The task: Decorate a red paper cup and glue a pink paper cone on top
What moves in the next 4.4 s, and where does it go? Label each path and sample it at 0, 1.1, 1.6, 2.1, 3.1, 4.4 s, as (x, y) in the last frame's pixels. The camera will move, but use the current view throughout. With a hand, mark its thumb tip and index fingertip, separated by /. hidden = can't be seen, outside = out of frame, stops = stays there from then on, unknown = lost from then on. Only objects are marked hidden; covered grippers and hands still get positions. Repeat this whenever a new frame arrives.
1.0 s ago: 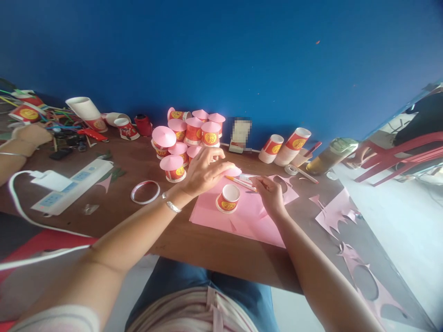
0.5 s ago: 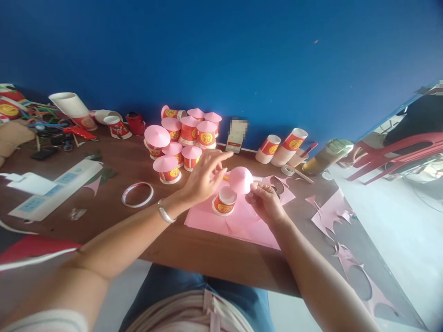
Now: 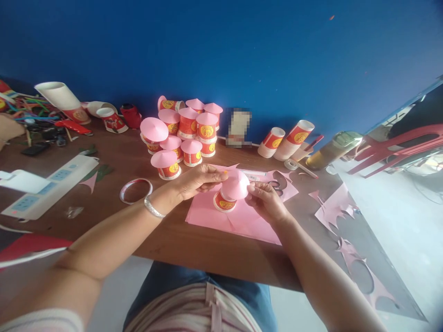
left hand: (229, 176)/(213, 185) (225, 188)/(214, 188) (224, 190)/(215, 188) (222, 189)/(214, 188) (222, 189)/(214, 189) (221, 177)/(215, 179)
right hand: (248, 186)/(250, 195) (240, 192)/(244, 199) (239, 193)/(242, 199) (240, 194)/(243, 199) (239, 194)/(241, 199) (248, 178)/(248, 186)

